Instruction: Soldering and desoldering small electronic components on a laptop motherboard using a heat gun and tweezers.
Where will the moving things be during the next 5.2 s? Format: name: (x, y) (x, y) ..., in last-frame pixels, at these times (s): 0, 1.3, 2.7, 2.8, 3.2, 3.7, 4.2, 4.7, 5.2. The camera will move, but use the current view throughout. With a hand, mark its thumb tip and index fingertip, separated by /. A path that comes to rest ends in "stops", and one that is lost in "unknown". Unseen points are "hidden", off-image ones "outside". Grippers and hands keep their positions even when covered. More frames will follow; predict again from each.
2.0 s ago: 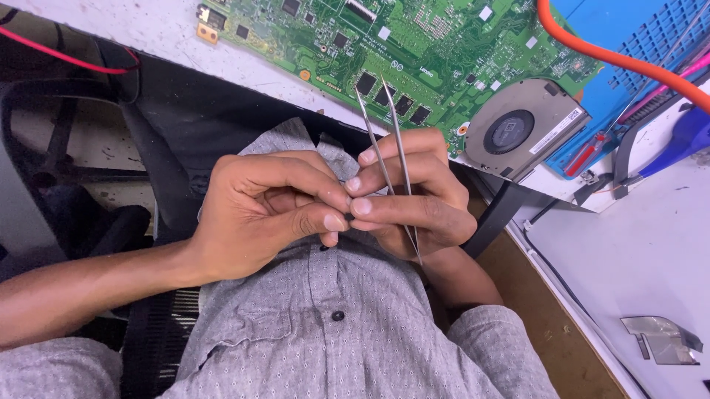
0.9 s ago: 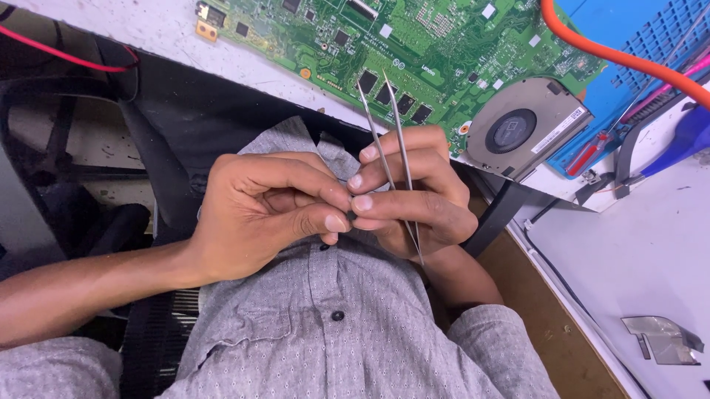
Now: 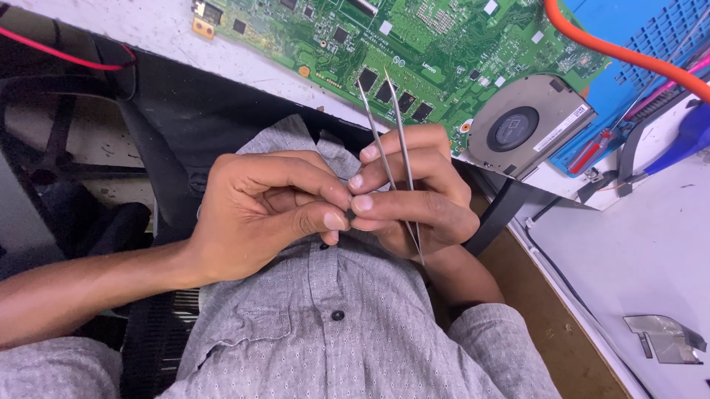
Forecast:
metal tweezers: (399, 167) (400, 167) (403, 166) (403, 166) (405, 167) (405, 166) (404, 167) (406, 178) (397, 198)

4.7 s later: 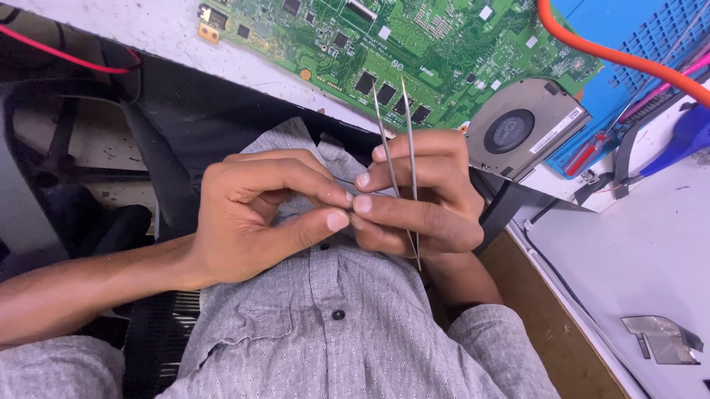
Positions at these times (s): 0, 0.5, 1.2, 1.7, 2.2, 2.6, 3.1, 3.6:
metal tweezers: (403, 177) (393, 196) outside outside (551, 50) (546, 81) (540, 75) (527, 72)
small black chip: (351, 208) (340, 209) (394, 68) outside stops
left hand: (344, 217)/(346, 202) (335, 209)/(339, 202) (290, 143)/(294, 120) (282, 129)/(288, 109) (274, 107)/(277, 90) (267, 81)/(270, 72) (255, 91)/(256, 79) (259, 89)/(257, 78)
right hand: (355, 218)/(360, 203) (347, 221)/(349, 209) outside outside (518, 76)/(537, 23) (511, 78)/(548, 46) (514, 72)/(534, 46) (502, 74)/(521, 39)

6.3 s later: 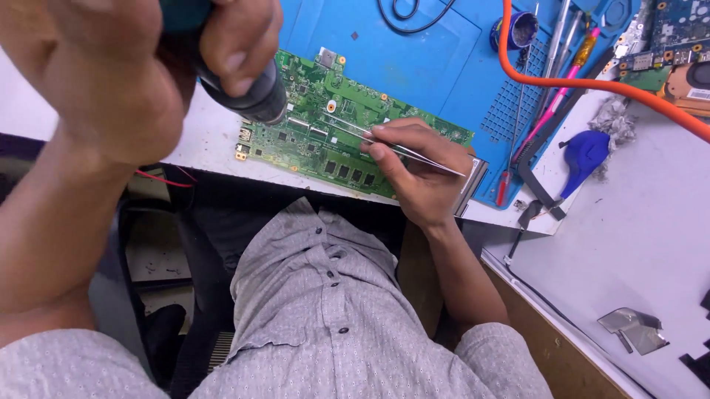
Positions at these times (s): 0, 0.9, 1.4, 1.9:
metal tweezers: (394, 147) (368, 127) stops
heat gun: (227, 69) (251, 73) (263, 74) (266, 82)
right hand: (371, 145)/(375, 133) (346, 125)/(351, 115) stops

